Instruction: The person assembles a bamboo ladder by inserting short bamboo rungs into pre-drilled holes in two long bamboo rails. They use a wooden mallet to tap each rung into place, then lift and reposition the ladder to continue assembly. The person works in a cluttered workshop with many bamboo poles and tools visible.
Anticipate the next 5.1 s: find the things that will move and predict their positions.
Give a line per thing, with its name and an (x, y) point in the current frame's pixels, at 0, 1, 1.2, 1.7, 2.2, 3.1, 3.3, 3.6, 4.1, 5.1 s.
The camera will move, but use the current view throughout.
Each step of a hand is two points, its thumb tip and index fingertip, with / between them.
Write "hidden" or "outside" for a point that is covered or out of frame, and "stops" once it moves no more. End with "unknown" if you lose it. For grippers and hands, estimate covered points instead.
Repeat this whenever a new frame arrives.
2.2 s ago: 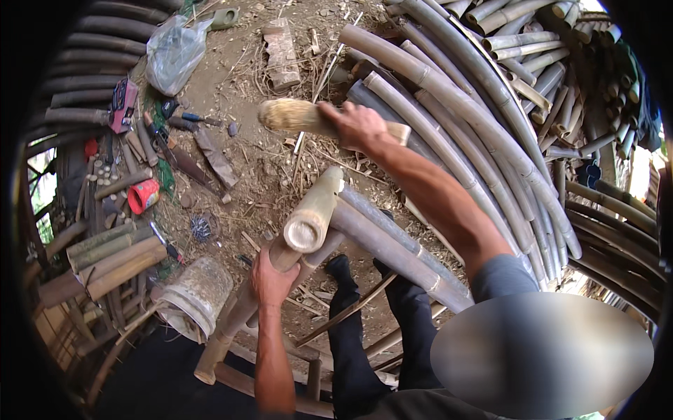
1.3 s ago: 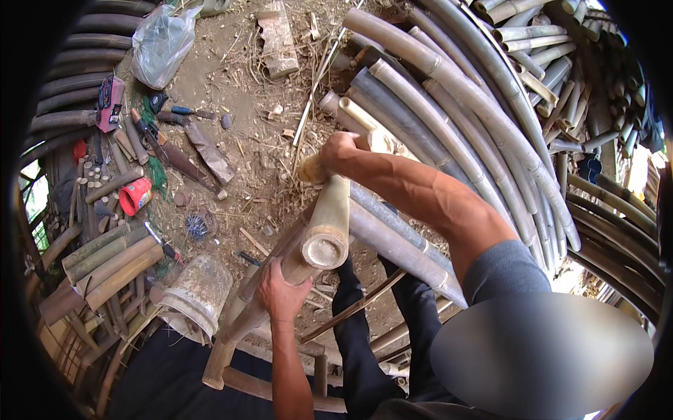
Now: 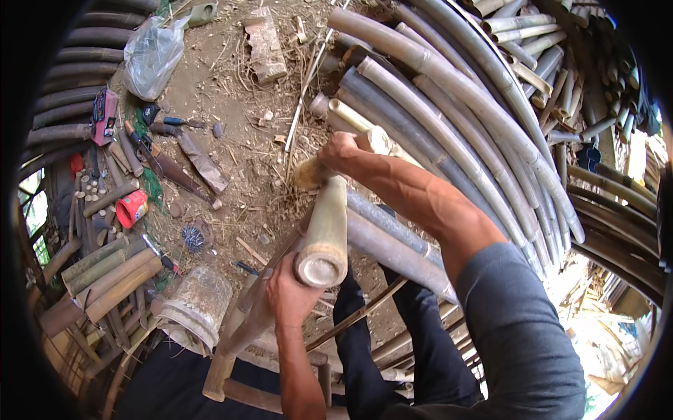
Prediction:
thick bamboo mallet: (336, 160) (296, 133) (321, 154) (335, 161) (317, 138) (340, 157) (339, 131) (400, 208) (166, 332) (156, 338)
ladder-like bamboo frame: (331, 304) (346, 308) (350, 303) (345, 311) (348, 308) (354, 299) (332, 318) (332, 318) (332, 318) (358, 341)
left hand: (327, 272)/(299, 250) (302, 294)/(276, 271) (297, 294)/(273, 273) (302, 299)/(274, 278) (337, 262)/(319, 248) (335, 264)/(310, 255) (341, 304)/(311, 295) (278, 389)/(253, 398) (268, 370)/(245, 365) (268, 372)/(245, 360)
right hand: (326, 159)/(326, 153) (329, 139)/(307, 113) (339, 162)/(323, 141) (360, 173)/(325, 150) (324, 142)/(313, 131) (354, 161)/(324, 135) (384, 144)/(361, 117) (416, 263)/(417, 203) (201, 345)/(162, 327) (185, 347)/(155, 332)

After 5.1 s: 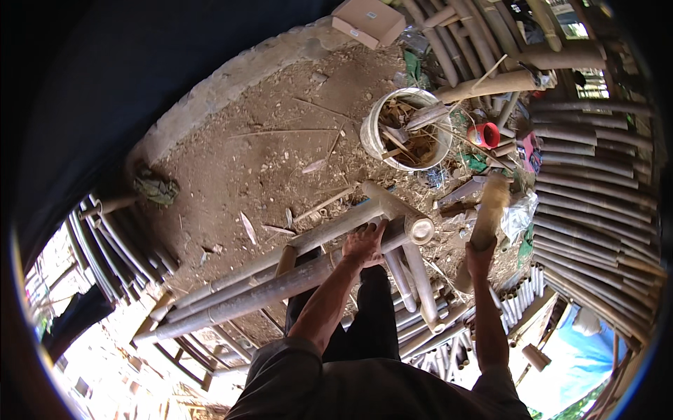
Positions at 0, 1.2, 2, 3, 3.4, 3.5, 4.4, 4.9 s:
thick bamboo mallet: (485, 229) (439, 292) (439, 215) (409, 226) (467, 245) (478, 245) (440, 256) (455, 246)
ladder-like bamboo frame: (305, 283) (310, 292) (324, 305) (324, 306) (322, 305) stops
left hand: (379, 260)/(382, 221) (340, 270)/(325, 272) (384, 292)/(376, 267) (384, 290)/(379, 263) (396, 282)/(397, 249) (395, 281)/(397, 249) (394, 280)/(398, 248) (403, 282)/(394, 255)
right hand: (463, 245)/(484, 230) (440, 288)/(431, 285) (435, 219)/(444, 216) (412, 239)/(416, 229) (457, 262)/(469, 248) (462, 258)/(477, 252) (441, 281)/(453, 254) (448, 271)/(463, 250)

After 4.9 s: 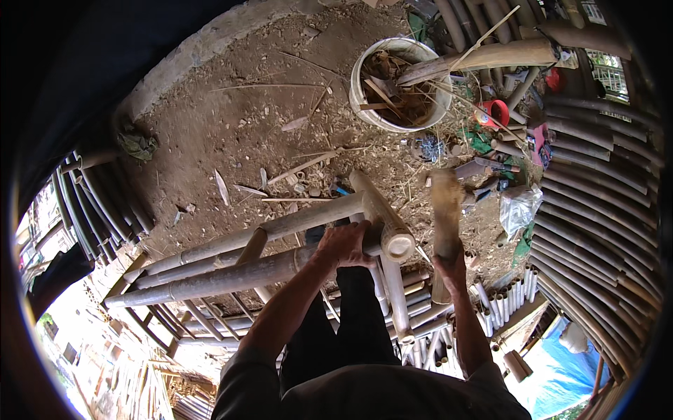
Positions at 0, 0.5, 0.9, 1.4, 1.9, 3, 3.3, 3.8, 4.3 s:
thick bamboo mallet: (446, 231) (438, 195) (411, 186) (442, 222) (439, 239) (428, 244) (287, 248) (244, 246) (154, 273)
ladder-like bamboo frame: (284, 273) (293, 258) (291, 258) (284, 273) (282, 279) (227, 262) stops
left hand: (373, 263)/(367, 229) (391, 263)/(376, 231) (390, 264)/(372, 228) (370, 264)/(371, 223) (366, 259)/(372, 218) (317, 324)/(308, 305) (267, 355)/(261, 349) (303, 362)/(303, 358) (287, 358)/(295, 353)
right hand: (433, 259)/(454, 237) (425, 211)/(441, 208) (401, 210)/(420, 193) (428, 253)/(447, 234) (425, 274)/(451, 249) (410, 270)/(437, 245) (309, 276)/(313, 236) (257, 268)/(260, 239) (162, 287)/(161, 264)

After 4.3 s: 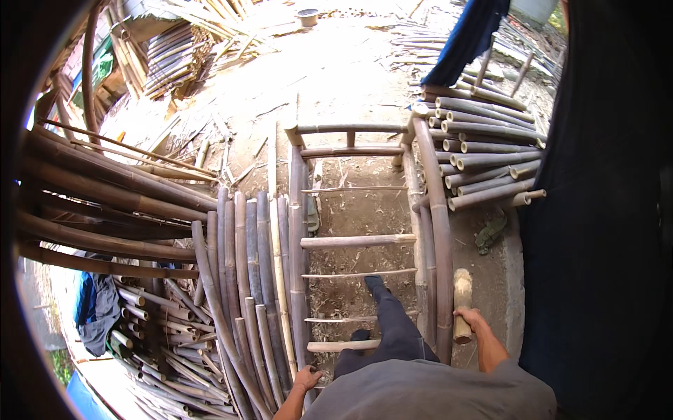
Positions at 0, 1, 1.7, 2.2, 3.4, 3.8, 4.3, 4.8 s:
thick bamboo mallet: (463, 306) (452, 221) (455, 218) (461, 202) (415, 140) (420, 140) (435, 126) (431, 119)
ladder-like bamboo frame: (363, 273) (363, 273) (363, 273) (363, 273) (352, 209) (353, 204) (363, 201) (369, 193)
left hand: (321, 372)/(313, 369) (303, 335)/(300, 337) (294, 201)/(290, 207) (299, 204)/(294, 209) (378, 145)/(375, 139) (376, 147)/(374, 141) (380, 150)/(378, 144) (349, 148)/(349, 136)
right hand: (455, 315)/(462, 315) (442, 233)/(465, 227) (443, 223)/(466, 222) (450, 206)/(467, 206) (424, 142)/(416, 131) (430, 142)/(423, 132) (449, 131)/(444, 121) (452, 116)/(443, 105)

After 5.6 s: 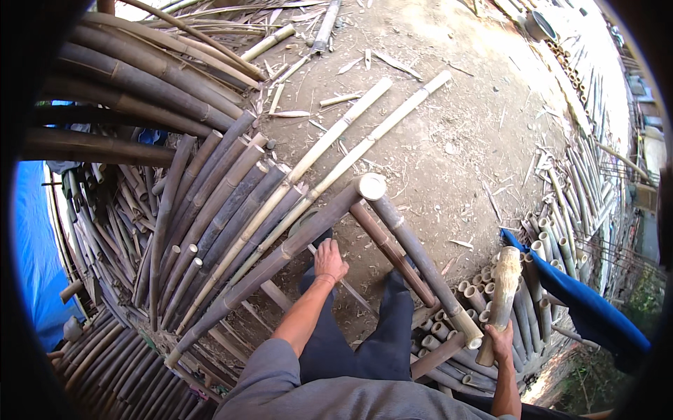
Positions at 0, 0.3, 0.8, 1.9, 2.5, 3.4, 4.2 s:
thick bamboo mallet: (500, 304) (468, 213) (408, 186) (418, 202) (404, 190) (439, 190) (480, 229)
ladder-like bamboo frame: (316, 299) (316, 299) (328, 262) (329, 265) (334, 270) (336, 273) (251, 398)
left hand: (345, 262)/(336, 240) (345, 235)/(329, 203) (367, 211)/(357, 194) (366, 212)/(356, 196) (371, 219)/(365, 205) (372, 216)/(365, 207) (341, 252)/(327, 242)
right hand: (487, 326)/(499, 314) (456, 231)/(471, 214) (404, 198)/(413, 178) (409, 203)/(421, 191) (407, 200)/(410, 177) (419, 201)/(433, 188) (464, 233)/(469, 238)

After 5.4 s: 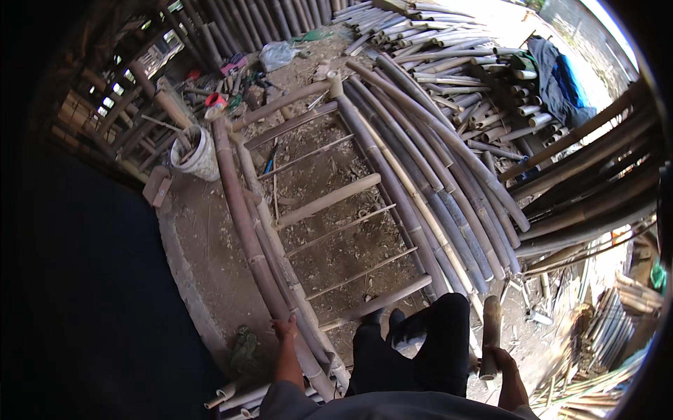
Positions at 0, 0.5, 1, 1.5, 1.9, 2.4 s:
thick bamboo mallet: (490, 336) (417, 249) (340, 173) (335, 186) (335, 186) hidden
ladder-like bamboo frame: (326, 220) (326, 220) (326, 220) (318, 236) (328, 235) (319, 236)
left hand: (291, 316)/(265, 322) (291, 322)/(266, 321) (280, 375)/(287, 373) (324, 411)/(337, 411) (314, 407)/(326, 408) (306, 351)/(283, 356)
right hand: (483, 346)/(479, 351) (432, 274)/(441, 257) (384, 180)/(396, 161) (393, 193)/(408, 187) (399, 203)/(406, 197) (439, 321)/(446, 305)

